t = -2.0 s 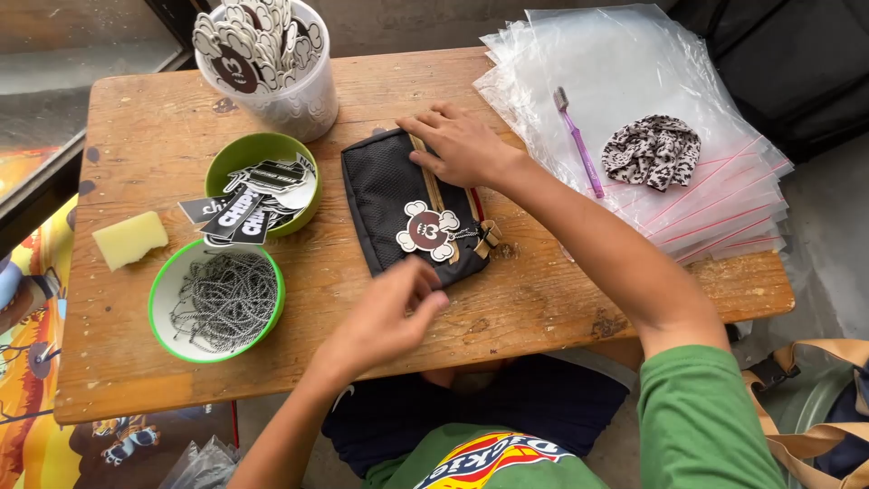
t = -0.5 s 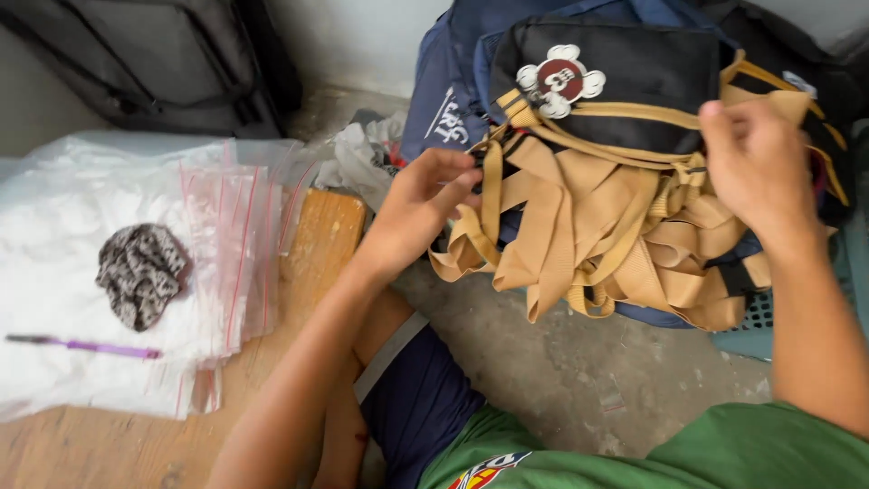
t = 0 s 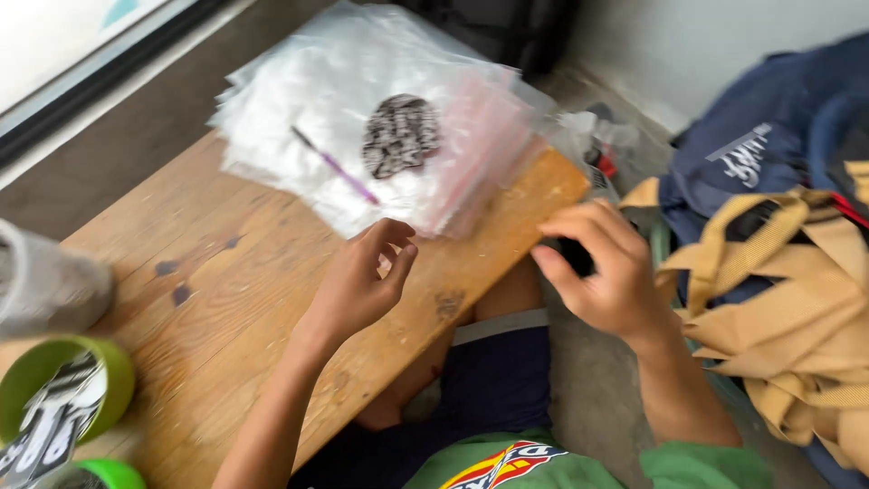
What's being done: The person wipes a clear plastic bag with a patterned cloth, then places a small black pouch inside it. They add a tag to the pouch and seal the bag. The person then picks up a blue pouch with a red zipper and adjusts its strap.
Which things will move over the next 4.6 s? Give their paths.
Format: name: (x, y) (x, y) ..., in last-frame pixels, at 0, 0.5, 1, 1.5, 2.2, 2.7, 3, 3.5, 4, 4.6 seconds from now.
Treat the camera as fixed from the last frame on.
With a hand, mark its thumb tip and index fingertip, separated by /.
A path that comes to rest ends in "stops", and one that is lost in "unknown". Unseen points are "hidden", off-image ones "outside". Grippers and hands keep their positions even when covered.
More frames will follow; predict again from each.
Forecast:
black-and-white patterned cloth: (401, 136) (383, 148) (406, 129) (414, 138) (389, 176) (427, 159) (504, 216) (436, 264) (196, 360) (246, 413)
purple toothbrush: (335, 166) (335, 166) (323, 137) (375, 148) (361, 145) (418, 129) (455, 253) (446, 258) (459, 245) (459, 245)
large clear zip bag: hidden hidden hidden hidden hidden (304, 202) (287, 207) (264, 250) (250, 283) (250, 275)
left hand: (413, 252)/(413, 237) (341, 182)/(336, 166) (353, 174)/(354, 165) (385, 187)/(383, 173) (357, 188)/(364, 178) (355, 230)/(356, 213) (310, 233)/(319, 224) (235, 320)/(245, 308) (186, 386)/(163, 349) (240, 401)/(182, 352)
right hand: (534, 243)/(539, 234) (381, 151)/(383, 132) (410, 128)/(405, 108) (417, 139)/(412, 121) (341, 161)/(366, 173) (394, 145)/(401, 151) (467, 260)/(463, 249) (426, 283)/(422, 253) (207, 365)/(183, 334) (254, 396)/(233, 400)

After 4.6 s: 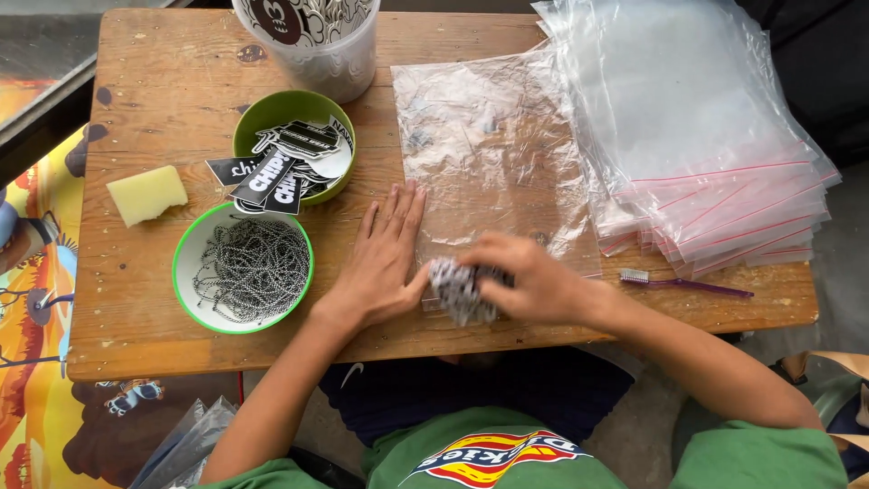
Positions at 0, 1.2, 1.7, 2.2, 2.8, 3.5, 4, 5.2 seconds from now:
black-and-white patterned cloth: (464, 289) (521, 267) (554, 276) (622, 266) (575, 267) (615, 207) outside (722, 184)
large clear zip bag: (496, 177) (496, 177) (496, 177) (510, 159) (479, 190) (507, 177) (676, 121) (650, 122)
left hand: (434, 269)/(423, 193) (468, 284)/(480, 228) unknown
right hand: (480, 281)/(459, 270) (524, 281)/(517, 246) (553, 287)/(562, 274) (629, 276)/(639, 256) (545, 259)/(569, 252) (591, 208)/(614, 189) outside (646, 222)/(696, 163)

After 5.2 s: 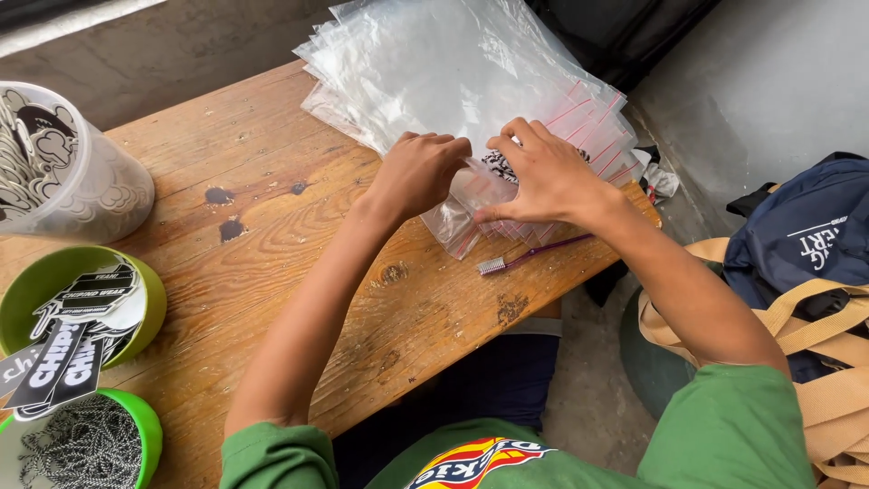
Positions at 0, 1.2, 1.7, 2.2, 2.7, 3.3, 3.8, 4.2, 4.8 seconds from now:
black-and-white patterned cloth: (516, 162) (548, 144) (544, 146) (529, 167) (505, 156) (500, 144) (515, 155) (509, 166) (374, 243)
large clear zip bag: (455, 115) (445, 95) (440, 92) (462, 101) (453, 102) (455, 94) (465, 92) stops
small clear zip bag: hidden hidden hidden hidden hidden hidden (375, 149) (322, 215) (288, 274)
left hand: (460, 163)/(468, 162) (466, 173)/(463, 173) (452, 203)/(448, 204) (431, 222)/(439, 218) (443, 226)/(444, 222) (435, 178)/(444, 172) (426, 186)/(434, 188) (332, 301)/(351, 293) (287, 400)/(289, 365)
right hand: (469, 224)/(492, 148) (505, 134)/(518, 144) (502, 138)/(513, 137) (447, 193)/(475, 152) (446, 155)/(468, 149) (451, 150)/(478, 155) (444, 162)/(478, 148) (445, 179)/(473, 154) (340, 250)/(344, 214)

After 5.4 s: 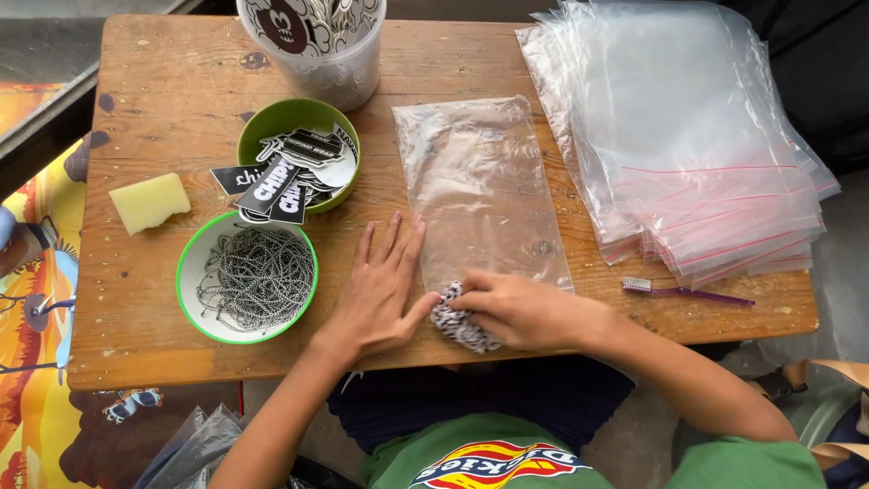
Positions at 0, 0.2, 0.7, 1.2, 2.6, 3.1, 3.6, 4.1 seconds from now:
black-and-white patterned cloth: (464, 318) (453, 259) (402, 118) (488, 160) (537, 203) (541, 258) (432, 319) (435, 288)
left hand: (443, 301)/(426, 224) (453, 315)/(424, 223) (450, 317)/(439, 247) (448, 301)/(437, 251) (449, 304)/(440, 260) (453, 305)/(444, 259) (424, 278)/(431, 233) (450, 325)/(430, 230)
right hand: (477, 317)/(459, 306) (465, 265)/(444, 249) (403, 109)/(397, 99) (494, 150)/(489, 140) (543, 199)/(543, 186) (543, 257)/(547, 244) (434, 313)/(430, 306) (431, 285)/(432, 275)

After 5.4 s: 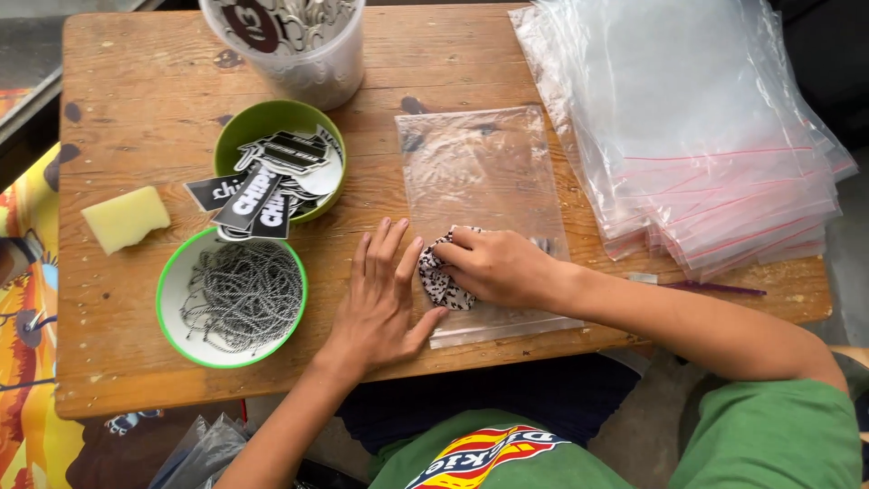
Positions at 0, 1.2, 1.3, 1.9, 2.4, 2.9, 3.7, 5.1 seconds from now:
black-and-white patterned cloth: (449, 270) (701, 123) (740, 118) (659, 150) (564, 192) (431, 234) (425, 219) (453, 214)
small clear zip bag: (487, 223) (507, 193) (492, 196) (477, 207) (482, 205) stops
left hand: (448, 310)/(424, 241) (441, 173)/(438, 191) (424, 173)/(430, 184) (394, 159)/(419, 178) (437, 239)/(428, 197) (406, 239)/(419, 203) (460, 313)/(405, 217) (450, 306)/(434, 232)
right hand: (449, 267)/(442, 256) (767, 90)/(728, 66) (767, 91)/(730, 69) (660, 121)/(641, 110) (583, 151)/(569, 145) (438, 242)/(413, 221) (425, 230)/(412, 211) (461, 230)/(453, 209)

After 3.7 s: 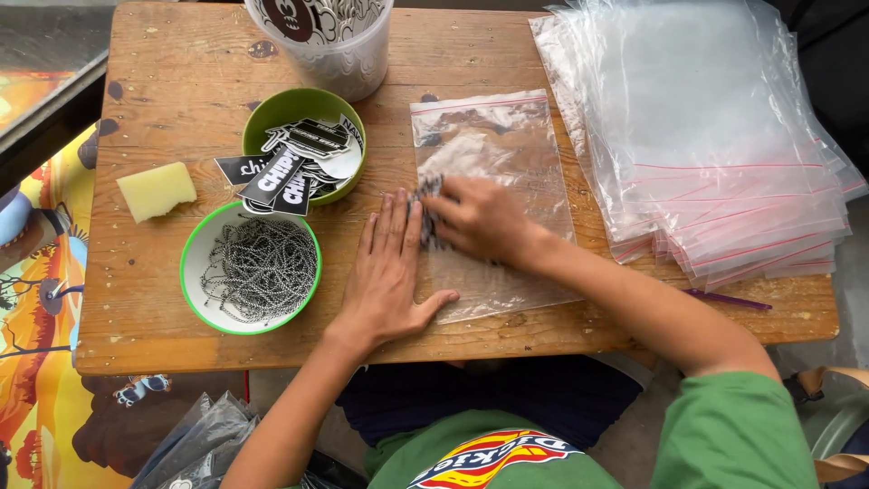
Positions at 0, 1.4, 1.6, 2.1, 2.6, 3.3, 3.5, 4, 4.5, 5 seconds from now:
black-and-white patterned cloth: (434, 212) (462, 209) (529, 113) (495, 210) (521, 253) (473, 213) (444, 295) (424, 213) (419, 186) (499, 144)
left hand: (462, 303)/(416, 205) (453, 295)/(442, 223) (452, 293)/(443, 221) (454, 296)/(442, 223) (454, 295)/(444, 222) (436, 270)/(436, 216) (421, 270)/(426, 209) (445, 288)/(415, 210) (445, 292)/(427, 214) (446, 290)/(452, 231)
right hand: (434, 223)/(423, 203) (469, 225)/(462, 204) (534, 114)/(539, 105) (498, 222)/(499, 199) (520, 272)/(526, 256) (479, 221)/(476, 203) (435, 299)/(427, 290) (417, 216)/(414, 200) (426, 194)/(427, 182) (512, 139)/(519, 130)

